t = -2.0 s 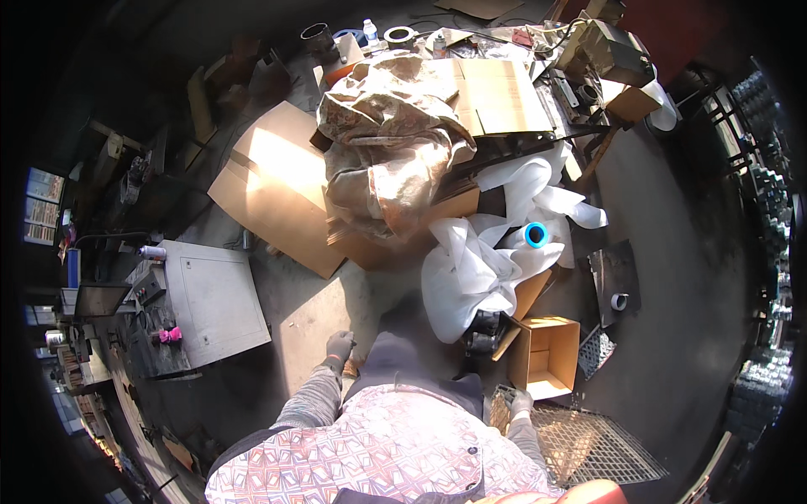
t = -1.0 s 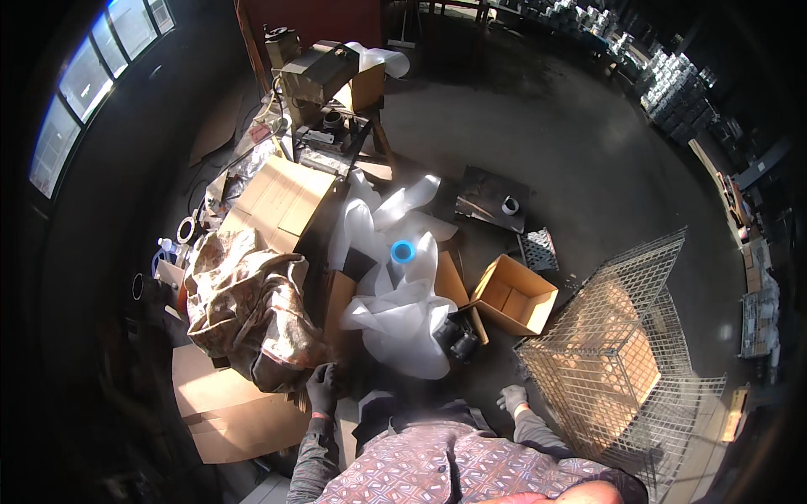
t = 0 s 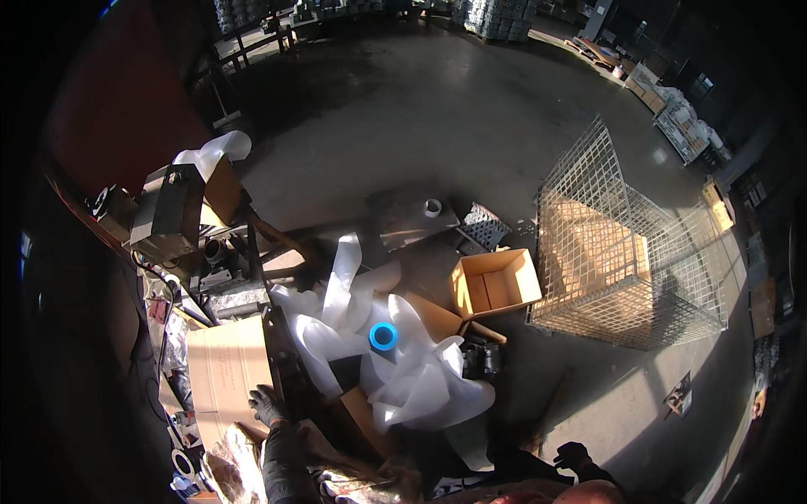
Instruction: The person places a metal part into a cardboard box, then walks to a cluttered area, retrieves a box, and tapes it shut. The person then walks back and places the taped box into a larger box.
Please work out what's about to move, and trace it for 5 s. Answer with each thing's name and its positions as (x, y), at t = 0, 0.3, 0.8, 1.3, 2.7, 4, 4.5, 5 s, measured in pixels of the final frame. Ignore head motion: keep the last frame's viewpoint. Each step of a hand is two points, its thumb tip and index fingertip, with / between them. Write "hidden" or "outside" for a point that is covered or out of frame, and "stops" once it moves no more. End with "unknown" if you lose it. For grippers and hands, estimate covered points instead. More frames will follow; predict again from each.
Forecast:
brown cardboard box with red print: (231, 375) (224, 373) (218, 359) (276, 340) (634, 454) (678, 503) outside outside
left hand: (273, 398)/(259, 386) (260, 397)/(246, 387) (214, 367)/(204, 355) (223, 352)/(231, 315) (625, 445)/(646, 425) (698, 483)/(700, 491) unknown
right hand: (556, 456)/(556, 454) (546, 450)/(545, 449) (536, 446)/(535, 440) (543, 427)/(541, 425) (620, 485)/(628, 481) outside outside outside

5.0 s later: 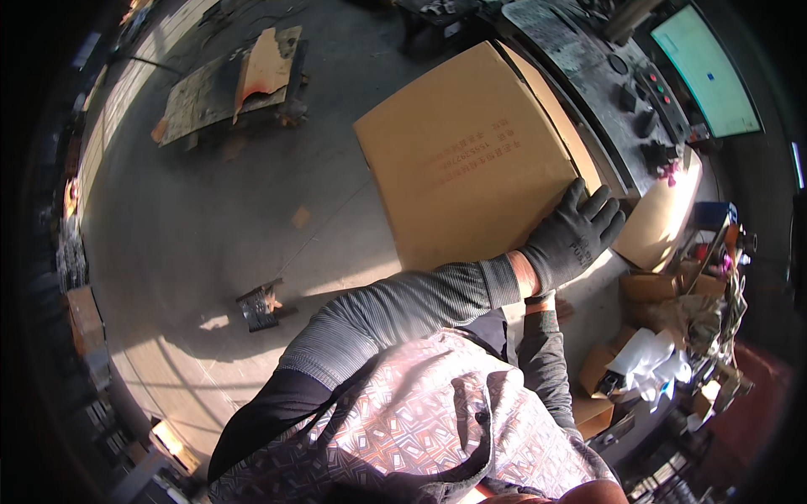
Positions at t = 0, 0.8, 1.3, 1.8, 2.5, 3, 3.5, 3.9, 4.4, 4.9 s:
brown cardboard box with red print: (477, 157) (632, 271) (682, 315) (693, 318) (680, 314) (649, 308) (664, 324) (671, 321) (673, 320) (670, 332)
left hand: (598, 241)/(617, 213) (658, 355)/(669, 346) (719, 277)/(723, 255) (731, 305)/(734, 293) (673, 318)/(673, 317) (642, 311)/(642, 313) (663, 326)/(662, 328) (667, 326)/(667, 326) (665, 332)/(666, 332) (675, 303)/(678, 286)
right hand: (531, 253)/(535, 240) (612, 332)/(615, 324) (636, 356)/(635, 348) (639, 347)/(637, 337) (654, 361)/(649, 356) (632, 376)/(628, 373) (672, 347)/(665, 346) (663, 346)/(656, 343) (663, 348)/(661, 341) (662, 364)/(666, 357)

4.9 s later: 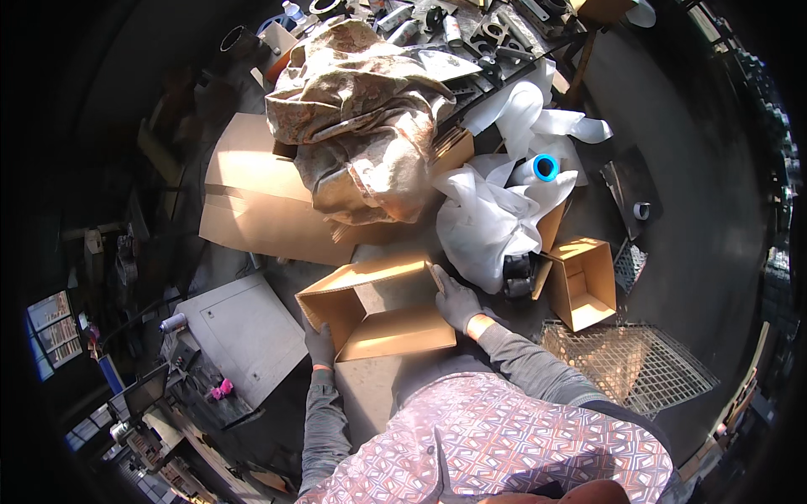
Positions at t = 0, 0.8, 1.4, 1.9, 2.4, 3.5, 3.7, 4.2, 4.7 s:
brown cardboard box with red print: (376, 309) (387, 315) (405, 305) (408, 299) (415, 297) (404, 304) (406, 306) (402, 296) (404, 295)
left hand: (327, 324)/(310, 311) (360, 325)/(348, 306) (369, 314)/(362, 292) (384, 290)/(379, 272) (411, 292)/(390, 279) (405, 312)/(395, 302) (391, 331)/(378, 320) (399, 296)/(381, 282) (387, 292)/(366, 278)
right hand: (441, 298)/(439, 269) (424, 305)/(422, 280) (441, 300)/(434, 297) (443, 316)/(445, 309) (432, 307)/(432, 299) (418, 304)/(409, 288) (418, 305)/(409, 290) (422, 301)/(415, 290) (434, 307)/(432, 292)

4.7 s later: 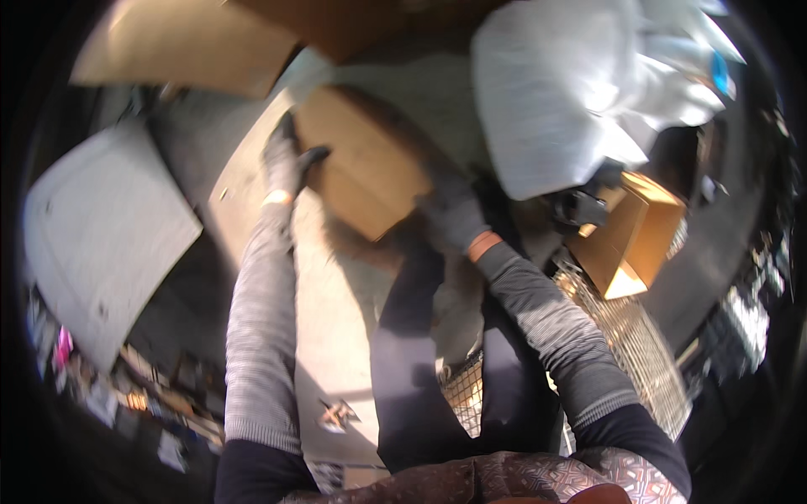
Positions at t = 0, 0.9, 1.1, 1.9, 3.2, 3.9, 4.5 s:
brown cardboard box with red print: (359, 161) (323, 195) (319, 202) (388, 182) (372, 204) stops
roll of clear packing tape: hidden (708, 190) (705, 188) (597, 175) (339, 249) (344, 252) (346, 249)
small tape-wrapped cutter: hidden hidden (715, 188) (636, 232) (369, 193) (327, 203) (330, 203)
left hand: (325, 149)/(290, 114) (296, 193)/(279, 190) (295, 197)/(282, 195) (352, 186)/(300, 183) (367, 228)/(337, 202) (333, 205)/(330, 194) (346, 206)/(345, 192)
right hand: (419, 199)/(423, 166) (697, 193)/(703, 197) (699, 190)/(704, 194) (598, 231)/(604, 211) (390, 201)/(380, 197) (383, 205)/(376, 198) (381, 205)/(376, 196)

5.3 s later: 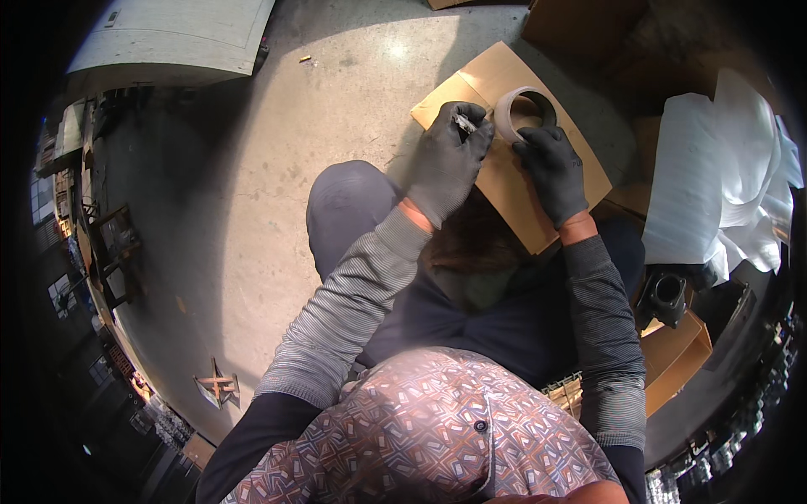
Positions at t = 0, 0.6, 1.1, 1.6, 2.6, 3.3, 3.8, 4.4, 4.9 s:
roll of clear packing tape: (525, 116) (529, 115) (532, 113) (527, 118) (557, 170) (557, 173) (573, 170) (565, 163) (556, 145)
small tape-wrapped cutter: (464, 123) (469, 129) (466, 120) (471, 75) (457, 23) (475, 20) (476, 26) (468, 3) (450, 23)
left hand: (488, 127)/(479, 123) (493, 142)/(484, 119) (490, 145)/(488, 126) (452, 99)/(455, 82) (445, 45)/(448, 37) (461, 42)/(467, 38) (464, 46)/(463, 39) (442, 16)/(443, 10) (433, 36)/(434, 32)
right hand: (519, 149)/(520, 137) (522, 143)/(523, 133) (519, 137)/(523, 128) (511, 142)/(520, 136) (554, 176)/(559, 175) (558, 163)/(562, 172) (565, 154)/(566, 154) (552, 167)/(558, 167) (537, 147)/(556, 152)

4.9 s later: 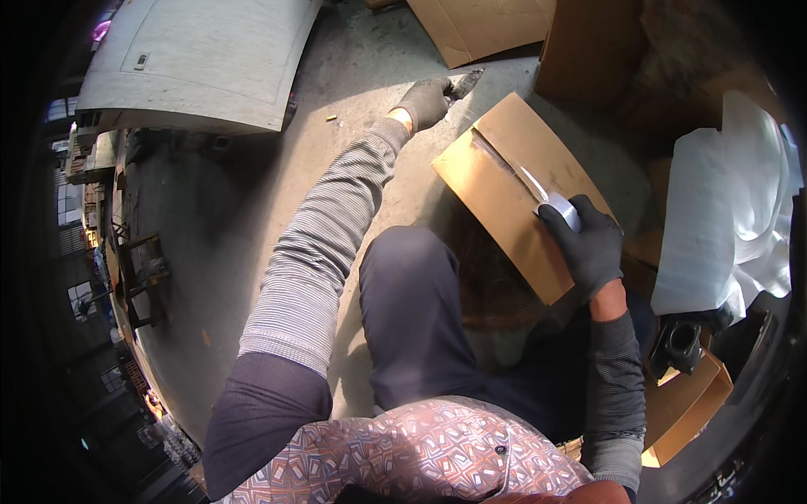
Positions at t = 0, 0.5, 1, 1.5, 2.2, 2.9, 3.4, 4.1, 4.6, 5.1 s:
brown cardboard box with red print: (525, 192) (525, 192) (525, 192) (535, 197) (525, 190) (527, 189) (528, 189) (526, 193) (537, 197) (537, 206)
roll of clear packing tape: (560, 215) (553, 210) (549, 211) (549, 217) (513, 185) (513, 185) (513, 185) (513, 185) (613, 283) (614, 313)
small tape-wrapped cutter: (464, 86) (496, 108) hidden hidden hidden (512, 127) hidden hidden (639, 292) (629, 308)
left hand: (448, 100)/(449, 95) (488, 129)/(484, 123) (482, 126)/(483, 122) (511, 151)/(511, 138) (528, 138)/(501, 147) (527, 141)/(496, 144) (525, 146)/(489, 140) (526, 137)/(506, 154) (513, 133)/(499, 141) (494, 122)/(482, 130)
right hand: (546, 214)/(566, 215) (547, 213)/(564, 216) (548, 214)/(561, 215) (548, 230)/(562, 221) (514, 121)/(508, 125) (505, 125)/(508, 126) (505, 136)/(509, 132) (549, 184)/(549, 165) (625, 299)/(629, 292) (622, 320)/(627, 318)

